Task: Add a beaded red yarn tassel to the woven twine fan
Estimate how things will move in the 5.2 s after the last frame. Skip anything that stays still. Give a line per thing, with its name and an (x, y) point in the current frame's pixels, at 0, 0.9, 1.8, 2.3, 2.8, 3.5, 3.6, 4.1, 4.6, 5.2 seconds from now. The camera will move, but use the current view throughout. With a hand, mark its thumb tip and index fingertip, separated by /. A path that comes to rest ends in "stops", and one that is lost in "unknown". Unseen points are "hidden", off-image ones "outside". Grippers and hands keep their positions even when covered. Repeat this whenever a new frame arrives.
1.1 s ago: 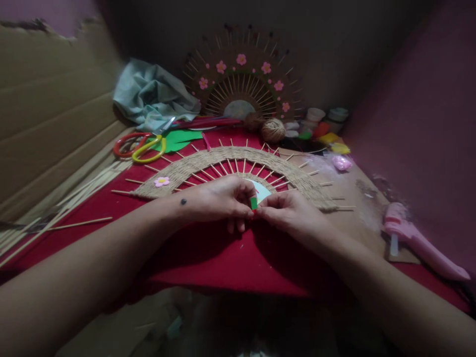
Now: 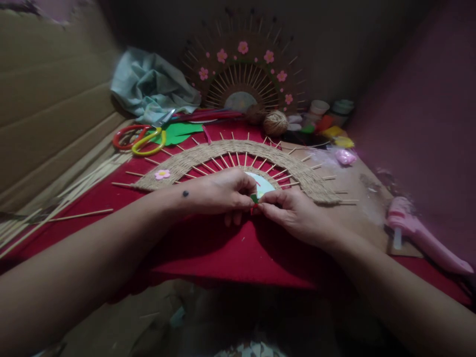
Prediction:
beaded red yarn tassel: (253, 208) (256, 209) (257, 202) (259, 202) (257, 205) (258, 199) (258, 199) (260, 196) (262, 196) (259, 198)
small green paper strip: (254, 198) (260, 198) (259, 195) (260, 195) (261, 196) (260, 192) (260, 192) (261, 190) (264, 193) (264, 188)
left hand: (253, 210)/(253, 211) (259, 205)/(251, 209) (257, 199)/(255, 210) (257, 210)/(251, 212) (256, 203)/(258, 213) (257, 199)/(258, 205) (258, 199)/(258, 205) (263, 199)/(262, 199) (262, 199)/(263, 199) (264, 195)/(262, 197)
right hand: (260, 206)/(263, 222) (262, 203)/(262, 210) (259, 204)/(263, 211) (260, 204)/(270, 211) (261, 204)/(263, 210) (263, 199)/(261, 200) (262, 198)/(262, 202) (258, 194)/(268, 200) (265, 202)/(275, 196) (263, 197)/(269, 201)

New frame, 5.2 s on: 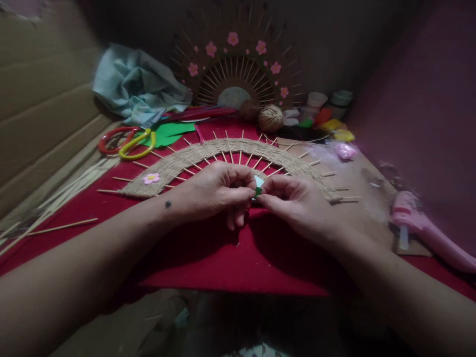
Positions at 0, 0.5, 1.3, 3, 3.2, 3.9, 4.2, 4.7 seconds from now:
beaded red yarn tassel: (253, 201) (257, 195) hidden hidden hidden (259, 188) (254, 197) (254, 196)
left hand: (259, 197)/(257, 200) (264, 193)/(256, 197) (257, 187)/(262, 198) (256, 195)/(261, 198) (251, 190)/(257, 196) (260, 187)/(263, 187) (259, 188)/(260, 193) (255, 186)/(258, 184)
right hand: (258, 199)/(264, 204) (258, 192)/(266, 200) (263, 191)/(273, 198) (262, 192)/(268, 198) (258, 193)/(269, 202) (261, 186)/(268, 197) (262, 186)/(270, 199) (260, 190)/(266, 202)

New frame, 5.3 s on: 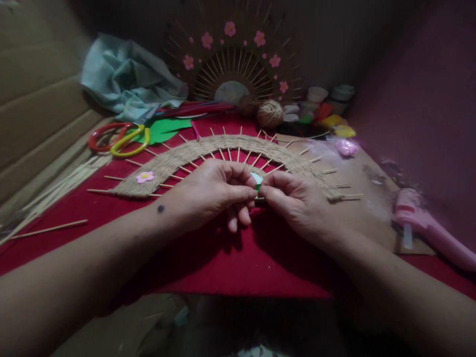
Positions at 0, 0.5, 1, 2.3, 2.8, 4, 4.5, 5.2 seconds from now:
beaded red yarn tassel: (257, 193) (258, 192) (257, 194) (257, 196) (257, 196) (260, 190) (288, 194) (279, 192)
pink hot glue gun: (429, 226) (429, 226) (429, 226) (429, 226) (429, 226) (429, 226) (429, 226) (439, 210)
left hand: (259, 197)/(260, 193) (258, 195)/(254, 203) (259, 199)/(250, 209) (258, 198)/(257, 198) (259, 196)/(257, 196) (260, 195)/(259, 194) (258, 189)/(252, 192) (255, 183)/(246, 186)
right hand: (258, 188)/(263, 203) (262, 193)/(264, 201) (260, 197)/(260, 202) (259, 198)/(261, 204) (263, 197)/(256, 203) (265, 192)/(259, 198) (336, 186)/(325, 161) (430, 227)/(432, 205)

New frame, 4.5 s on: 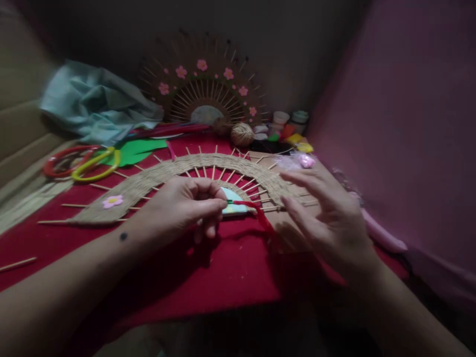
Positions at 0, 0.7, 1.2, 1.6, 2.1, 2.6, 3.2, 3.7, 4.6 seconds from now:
beaded red yarn tassel: (254, 207) (248, 206) (250, 209) (240, 204) (236, 204) (238, 206) (239, 209) stops
pink hot glue gun: (379, 231) (371, 209) (304, 221) (274, 225) (266, 226) (258, 228) (252, 229) (250, 229) (248, 230)
right hand: (289, 198)/(280, 178) (368, 223)/(367, 205) (291, 234)/(271, 197) (271, 240)/(250, 204) stops

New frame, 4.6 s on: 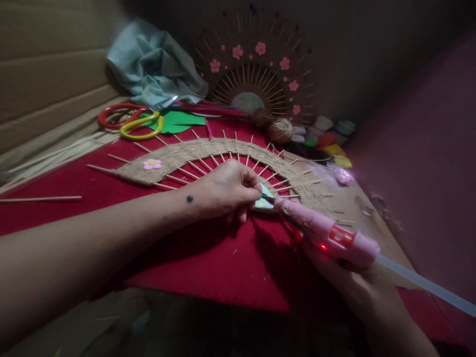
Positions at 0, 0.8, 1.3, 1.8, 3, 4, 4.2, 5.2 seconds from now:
beaded red yarn tassel: (278, 208) (279, 209) (284, 212) (292, 206) (281, 195) (285, 208) (287, 210) (289, 210)
small green paper strip: (264, 195) (264, 196) (264, 193) (273, 188) (277, 191) (276, 196) (277, 198) hidden
pink hot glue gun: (331, 234) (333, 234) (378, 247) (410, 256) stops
left hand: (261, 200)/(262, 204) (261, 199)/(261, 204) (264, 197)/(258, 202) (271, 192)/(269, 193) (273, 193)/(274, 195) (268, 196)/(277, 197) (272, 199)/(280, 204) (273, 200)/(277, 205)

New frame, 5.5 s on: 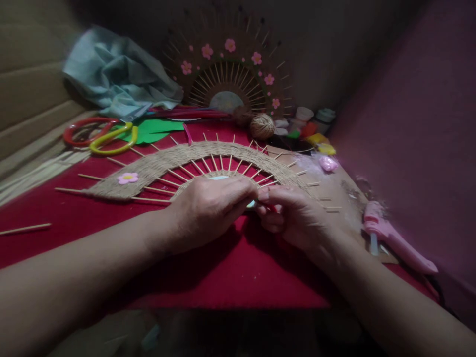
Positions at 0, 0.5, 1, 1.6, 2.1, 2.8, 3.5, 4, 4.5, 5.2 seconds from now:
beaded red yarn tassel: (269, 207) (260, 196) (257, 199) (272, 198) (260, 199) (247, 206) (247, 193) (271, 199) (303, 205) hidden
small green paper strip: hidden (256, 194) (253, 197) (250, 189) (253, 196) (259, 207) (258, 204) (256, 202) (266, 200) hidden
left hand: (252, 202)/(260, 205) (253, 196)/(252, 197) (255, 199)/(250, 208) (246, 193)/(242, 201) (250, 199)/(247, 207) (220, 181)/(216, 185) (227, 147)/(217, 152) unknown
right hand: (259, 198)/(265, 205) (257, 195)/(263, 199) (254, 201)/(260, 202) (295, 168)/(296, 164) (265, 187)/(256, 187) (266, 199)/(262, 208) (268, 187)/(261, 202) (283, 172)/(257, 198) (295, 167)/(259, 195) (326, 156)/(328, 169)

